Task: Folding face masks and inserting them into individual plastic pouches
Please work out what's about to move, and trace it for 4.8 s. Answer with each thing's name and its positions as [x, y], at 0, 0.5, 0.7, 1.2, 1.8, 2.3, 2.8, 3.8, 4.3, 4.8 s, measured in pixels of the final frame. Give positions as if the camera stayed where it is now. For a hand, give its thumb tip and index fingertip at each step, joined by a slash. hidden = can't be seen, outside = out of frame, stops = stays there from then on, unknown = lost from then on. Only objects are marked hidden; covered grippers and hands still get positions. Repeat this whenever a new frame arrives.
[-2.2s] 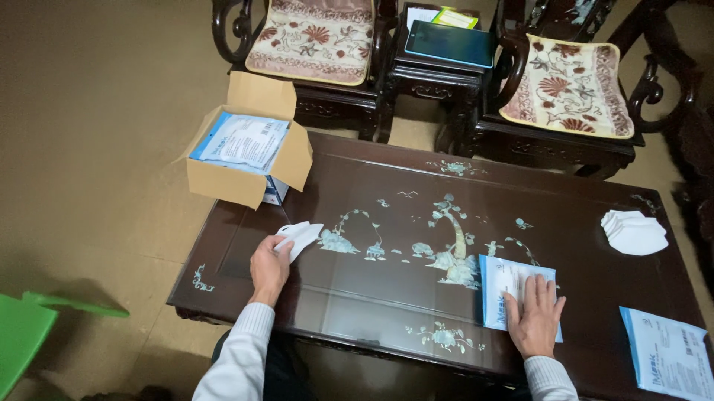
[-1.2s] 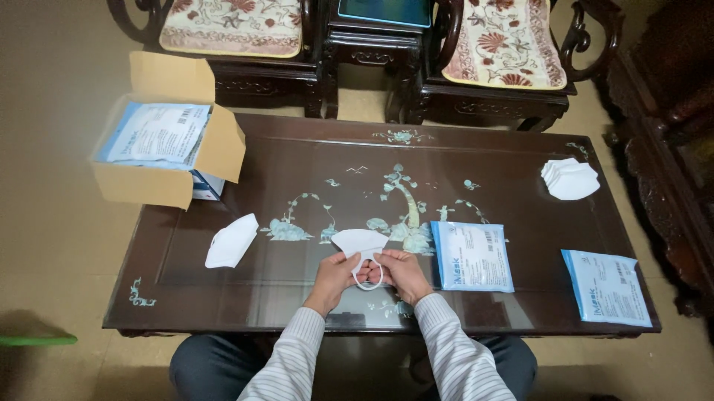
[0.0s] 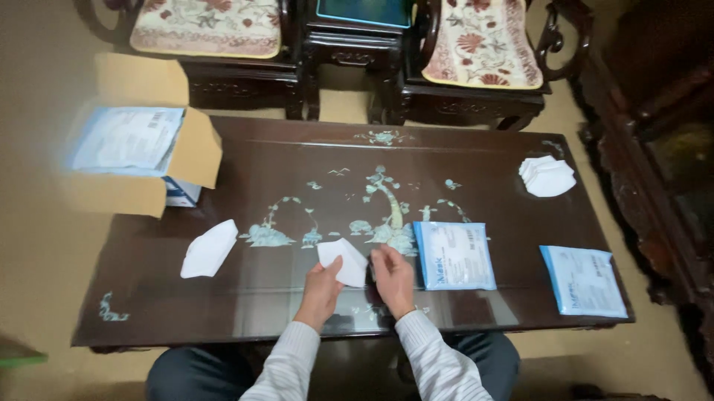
white folded face mask: [344, 262] [343, 263] [349, 265] [361, 270] hidden hidden hidden hidden hidden hidden
blue and white plastic pouch: [454, 255] [456, 255] [454, 255] [396, 258] [373, 266] [377, 265] [376, 266] [377, 265] [447, 252] [449, 251]
left hand: [344, 256]/[342, 256] [344, 256]/[343, 256] [346, 256]/[347, 256] [357, 270]/[356, 270] [346, 248]/[357, 259] [381, 260]/[377, 260] [374, 261]/[367, 261] [339, 260]/[331, 256] [324, 261]/[320, 258] [212, 255]/[188, 245]
right hand: [375, 254]/[381, 249] [423, 260]/[436, 251] [431, 258]/[435, 260] [379, 271]/[380, 274] [383, 260]/[394, 241] [380, 265]/[392, 240] [378, 268]/[385, 242] [369, 271]/[382, 242] [441, 255]/[448, 235] [442, 254]/[451, 236]

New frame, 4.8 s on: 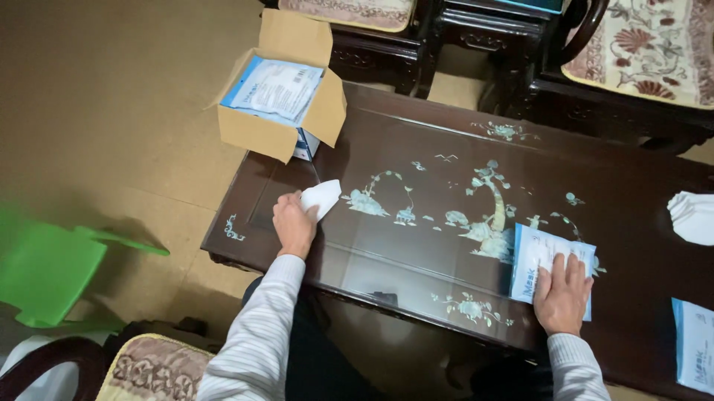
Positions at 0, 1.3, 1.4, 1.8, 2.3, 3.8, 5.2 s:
white folded face mask: [320, 198] [442, 243] [441, 243] [444, 235] [442, 263] [462, 268] hidden
blue and white plastic pouch: [552, 271] [555, 273] [555, 273] [555, 273] [555, 273] [515, 262] [472, 256]
left hand: [316, 208]/[298, 193] [433, 237]/[428, 239] [436, 233]/[434, 236] [441, 245]/[436, 247] [434, 255]/[437, 252] [466, 262]/[461, 261] [461, 261]/[449, 264]
right hand: [544, 271]/[559, 255] [454, 251]/[452, 249] [453, 246]/[450, 249] [448, 250]/[447, 250] [464, 248]/[450, 249] [497, 266]/[497, 269] [471, 260]/[489, 238]

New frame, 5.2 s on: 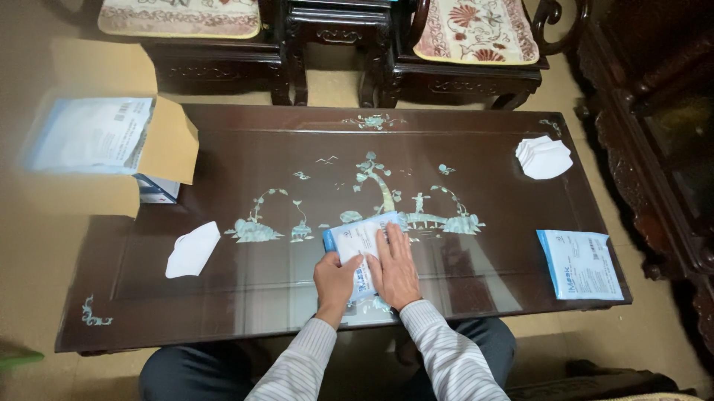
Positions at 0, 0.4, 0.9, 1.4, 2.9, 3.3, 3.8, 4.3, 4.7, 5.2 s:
white folded face mask: [193, 251] [193, 251] [193, 251] [193, 251] [198, 249] [273, 256] [343, 248] [343, 246] [346, 273] [338, 259]
blue and white plastic pouch: [366, 254] [366, 254] [366, 255] [368, 258] [457, 242] stops
left hand: [361, 260]/[351, 266] [359, 257]/[352, 261] [353, 262]/[348, 263] [312, 257]/[313, 252] [194, 264]/[177, 264] [257, 263]/[256, 257] [345, 255]/[340, 257] [342, 259]/[340, 261] [342, 269]/[345, 263] [338, 254]/[334, 254]
right hand: [368, 257]/[378, 230] [368, 258]/[376, 232] [365, 261]/[372, 234] [359, 262]/[371, 232] [444, 244]/[458, 224] [432, 243]/[445, 223] [351, 254]/[351, 261] [347, 263]/[347, 265] [372, 249]/[356, 255] [362, 255]/[365, 249]

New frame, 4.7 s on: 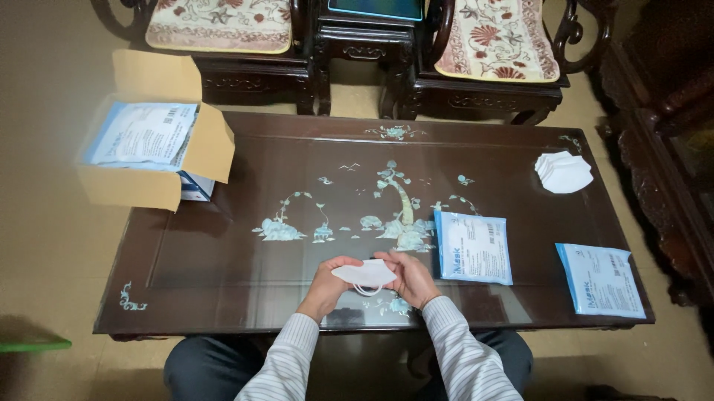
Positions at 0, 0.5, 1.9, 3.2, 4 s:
white folded face mask: [364, 273] [357, 260] [371, 262] hidden hidden
blue and white plastic pouch: [473, 247] [473, 247] [416, 258] [393, 262] [393, 264]
left hand: [360, 269]/[363, 264] [357, 254]/[353, 255] [370, 257]/[369, 255] [391, 271]/[383, 271] [379, 270]/[375, 283]
right hand: [389, 251]/[374, 256] [379, 258]/[382, 252] [396, 270]/[399, 276] [403, 263]/[415, 240] [403, 265]/[413, 241]

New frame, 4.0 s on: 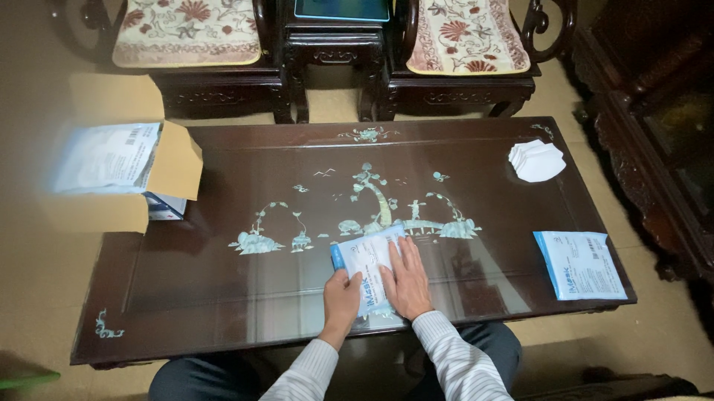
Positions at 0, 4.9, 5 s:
blue and white plastic pouch: [371, 267] [91, 153] [91, 153]
stack of white face masks: [537, 160] [509, 176] [503, 187]
right hand: [382, 268]/[391, 242] [502, 177]/[527, 158] [495, 189]/[514, 181]

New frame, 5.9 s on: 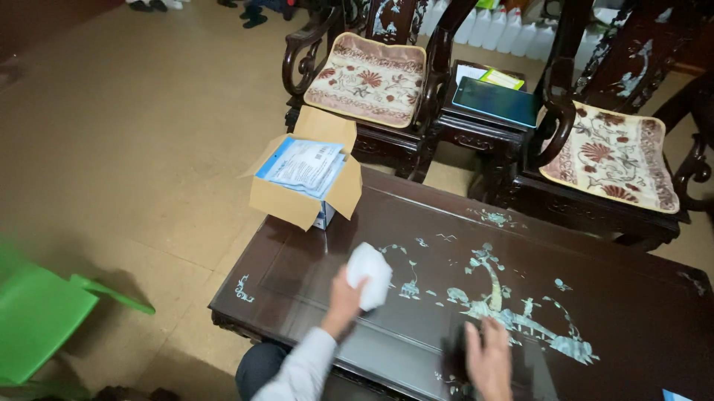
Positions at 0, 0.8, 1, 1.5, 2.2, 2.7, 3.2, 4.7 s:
stack of white face masks: [368, 275] [332, 254] stops
white folded face mask: hidden hidden hidden [343, 243] [458, 336] [454, 314] [452, 316] [441, 332]
blue and white plastic pouch: [675, 395] [675, 395] [675, 395] [675, 395] [675, 395] [675, 395] [675, 395] [651, 388]
left hand: [369, 279]/[358, 270] [330, 261]/[312, 243] [330, 261]/[311, 242] [334, 255]/[336, 250] [447, 322]/[446, 319] [444, 323]/[438, 323] [441, 328]/[442, 325] [440, 327]/[443, 325]
right hand: [471, 326]/[477, 321] [498, 355]/[522, 344] [498, 355]/[521, 343] [500, 355]/[521, 344] [471, 341]/[471, 314] [451, 326]/[450, 328] [455, 334]/[451, 331] [623, 396]/[619, 400]

